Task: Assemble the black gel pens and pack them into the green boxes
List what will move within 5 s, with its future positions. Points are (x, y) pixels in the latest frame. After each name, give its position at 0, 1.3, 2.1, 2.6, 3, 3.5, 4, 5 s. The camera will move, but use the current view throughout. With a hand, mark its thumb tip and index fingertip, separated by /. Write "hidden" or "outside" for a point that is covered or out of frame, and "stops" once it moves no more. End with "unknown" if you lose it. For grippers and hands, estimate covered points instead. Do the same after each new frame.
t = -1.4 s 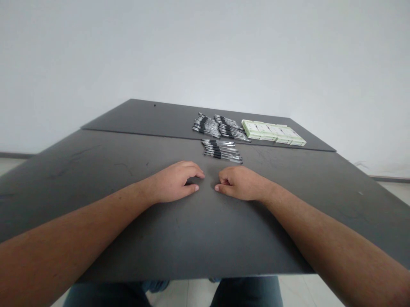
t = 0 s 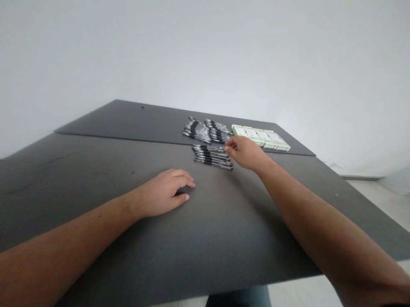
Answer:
green and white pen box: (241, 132) (241, 134) (197, 138) (180, 168) (194, 167) (185, 163) (179, 157) (168, 145)
bunch of black gel pens: (213, 158) (213, 158) (213, 158) (213, 158) (213, 158) (213, 158) (213, 158) (205, 161)
left hand: (187, 195)/(195, 188) (188, 195)/(196, 188) (187, 166)/(189, 158) (185, 163)/(181, 153) (191, 183)/(190, 162) (190, 174)/(189, 159) unknown
right hand: (226, 148)/(226, 148) (238, 138)/(243, 135) (217, 152)/(215, 144) (196, 183)/(200, 158) (197, 181)/(201, 176) (198, 180)/(199, 173) (221, 162)/(217, 160) (215, 168)/(211, 164)

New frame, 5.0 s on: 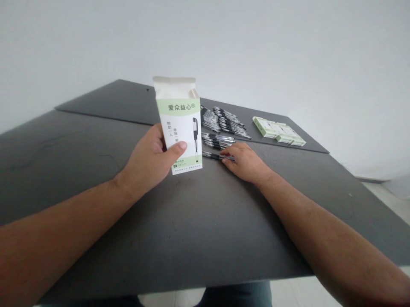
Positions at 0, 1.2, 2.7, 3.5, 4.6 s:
right hand: (225, 159)/(220, 154) (229, 154)/(222, 152) (224, 144)/(222, 146) (222, 149)/(219, 145) (222, 158)/(214, 146)

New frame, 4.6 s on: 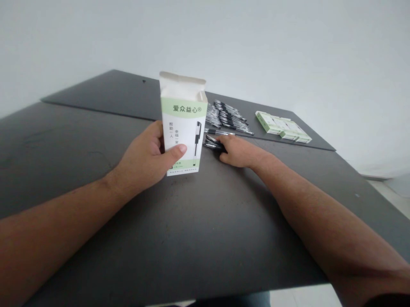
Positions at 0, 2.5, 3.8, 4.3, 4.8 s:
green and white pen box: (183, 126) hidden (201, 164) (199, 164) (202, 160)
bunch of black gel pens: (218, 146) hidden hidden (206, 142) (199, 146)

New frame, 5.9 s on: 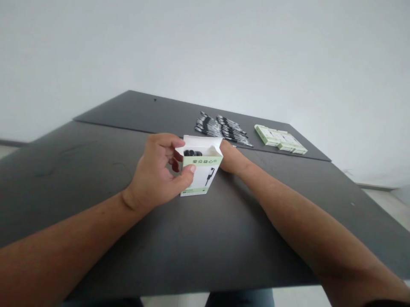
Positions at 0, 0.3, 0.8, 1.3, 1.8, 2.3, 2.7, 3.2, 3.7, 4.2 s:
single black gel pen: (238, 131) (249, 116) (221, 137) (206, 145) (201, 147) (199, 150) (199, 150) (198, 152) (194, 151) (195, 150)

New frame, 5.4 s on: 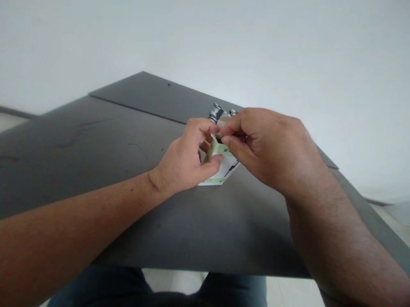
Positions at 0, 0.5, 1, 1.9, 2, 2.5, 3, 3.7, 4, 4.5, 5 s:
green and white pen box: (220, 162) (226, 159) (227, 159) (211, 152) (210, 151) (206, 145) stops
single black gel pen: (220, 139) (241, 142) hidden hidden hidden hidden hidden hidden hidden hidden hidden
bunch of black gel pens: hidden hidden hidden (229, 129) (229, 129) (225, 126) (224, 129) (229, 145) (231, 155) stops
left hand: (215, 158)/(216, 133) (215, 162)/(215, 133) (213, 161)/(215, 134) (206, 145)/(195, 120) (205, 145)/(194, 120) (199, 137)/(186, 113) (199, 136)/(186, 111) (200, 136)/(188, 111) (199, 138)/(189, 112) stops
right hand: (228, 136)/(222, 137) (252, 139)/(245, 140) (255, 143)/(251, 144) (243, 135)/(239, 134) (240, 131)/(236, 130) (228, 128)/(226, 129) (228, 132)/(225, 131) (236, 148)/(232, 146) (242, 161)/(238, 158) (243, 173)/(231, 151) (240, 171)/(231, 151)

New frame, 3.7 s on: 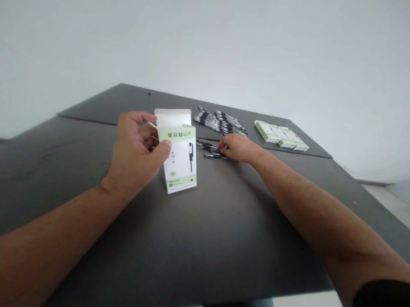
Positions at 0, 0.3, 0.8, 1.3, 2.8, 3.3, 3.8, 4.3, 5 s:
green and white pen box: (177, 153) (179, 153) (178, 154) (181, 153) (187, 160) (188, 162) (187, 162) (188, 165) (195, 172)
bunch of black gel pens: (214, 148) (217, 159) (218, 162) (217, 161) (272, 134) (253, 152) (256, 151) (245, 155) (244, 162)
left hand: (171, 146)/(152, 121) (171, 148)/(154, 122) (171, 148)/(154, 122) (174, 149)/(156, 123) (177, 152)/(165, 128) (178, 155)/(166, 130) (179, 157)/(165, 131) (180, 161)/(167, 133) (183, 172)/(174, 143)
right hand: (223, 151)/(219, 149) (229, 164)/(225, 161) (231, 177)/(217, 154) (228, 175)/(217, 155) (251, 138)/(257, 138) (237, 148)/(242, 152) (239, 148)/(246, 151) (230, 155)/(235, 156) (227, 162)/(236, 163)

